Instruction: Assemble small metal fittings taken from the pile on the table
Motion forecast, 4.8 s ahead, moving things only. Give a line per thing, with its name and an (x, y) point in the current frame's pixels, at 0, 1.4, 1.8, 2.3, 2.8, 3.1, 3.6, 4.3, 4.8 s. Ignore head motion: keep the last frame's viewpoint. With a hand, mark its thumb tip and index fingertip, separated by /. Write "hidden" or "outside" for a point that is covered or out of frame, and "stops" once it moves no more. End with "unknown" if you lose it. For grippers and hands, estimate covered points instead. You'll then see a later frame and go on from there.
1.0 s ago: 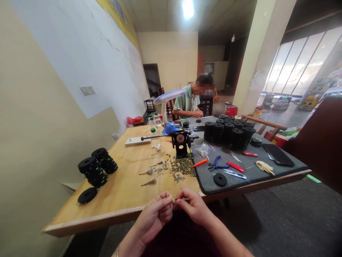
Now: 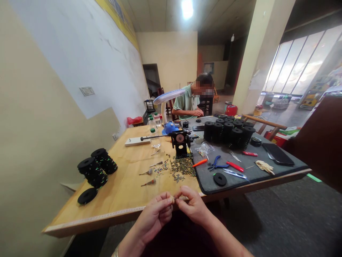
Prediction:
black foam spool: (220, 179) (219, 178) (205, 187) (186, 202) (175, 195) (182, 207) (175, 193) (179, 216) (178, 215)
left hand: (173, 199)/(168, 205) (176, 231)/(170, 236) (174, 230)/(176, 231) (189, 216)/(185, 185) (181, 203)/(178, 184) (183, 218)/(185, 196) (179, 198)/(176, 187) (176, 215)/(181, 208) (179, 214)/(178, 210)
right hand: (179, 200)/(176, 203) (219, 181)/(222, 177) (209, 185)/(211, 179) (192, 198)/(187, 193) (183, 211)/(185, 216) (189, 199)/(190, 204) (181, 213)/(186, 219) (189, 203)/(186, 203) (185, 215)/(183, 212)

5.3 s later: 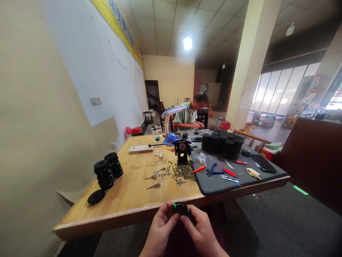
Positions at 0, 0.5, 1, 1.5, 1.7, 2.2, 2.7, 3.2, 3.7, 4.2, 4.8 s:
black foam spool: (181, 210) (178, 214) (181, 219) (178, 220) (180, 219) (184, 215) (182, 218) (184, 218) (184, 220) stops
left hand: (179, 214)/(177, 207) (177, 217)/(175, 212) (179, 214)/(179, 216) (178, 212)/(176, 218) (177, 213)/(176, 218) (180, 216)/(180, 215) (181, 216)/(180, 211) (182, 216)/(180, 210) (183, 221)/(183, 212) (182, 222)/(182, 213) (184, 220)/(183, 214)
right hand: (182, 216)/(180, 217) (182, 218)/(179, 218) (181, 223)/(178, 225) (186, 219)/(188, 225) (188, 215)/(190, 224) (189, 209)/(190, 217) (187, 208)/(185, 213) (187, 208)/(186, 213) (187, 208)/(186, 214) (187, 208)/(187, 215) (186, 211)/(186, 218)

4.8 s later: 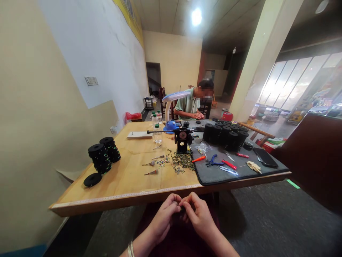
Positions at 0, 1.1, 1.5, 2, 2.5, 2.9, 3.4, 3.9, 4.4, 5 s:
black foam spool: (182, 211) (181, 214) (181, 213) (178, 213) (174, 212) (173, 213) (169, 212) (165, 208) (165, 203) (164, 205)
left hand: (181, 209)/(180, 203) (182, 206)/(181, 206) (180, 208)/(178, 206) (179, 205)/(176, 205) (174, 204)/(172, 204) (172, 204)/(170, 204) (168, 204)/(167, 204) (164, 201)/(162, 202) (166, 200)/(168, 197) (166, 202)/(168, 198)
right hand: (183, 201)/(183, 207) (181, 201)/(184, 209) (190, 194)/(189, 201) (200, 183)/(200, 185) (188, 175)/(187, 176) (176, 169)/(175, 170) (167, 165)/(166, 164) (166, 166)/(166, 167) (171, 195)/(170, 199) (169, 197)/(168, 200)

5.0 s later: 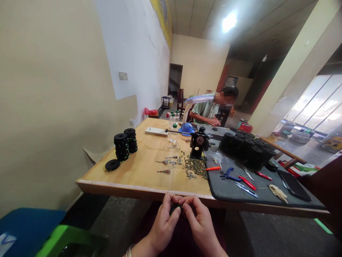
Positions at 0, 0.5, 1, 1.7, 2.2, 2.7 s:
right hand: (184, 203)/(182, 206) (185, 204)/(183, 207) (185, 204)/(183, 208) (185, 205)/(184, 209) (187, 203)/(186, 206) (188, 208)/(186, 213)

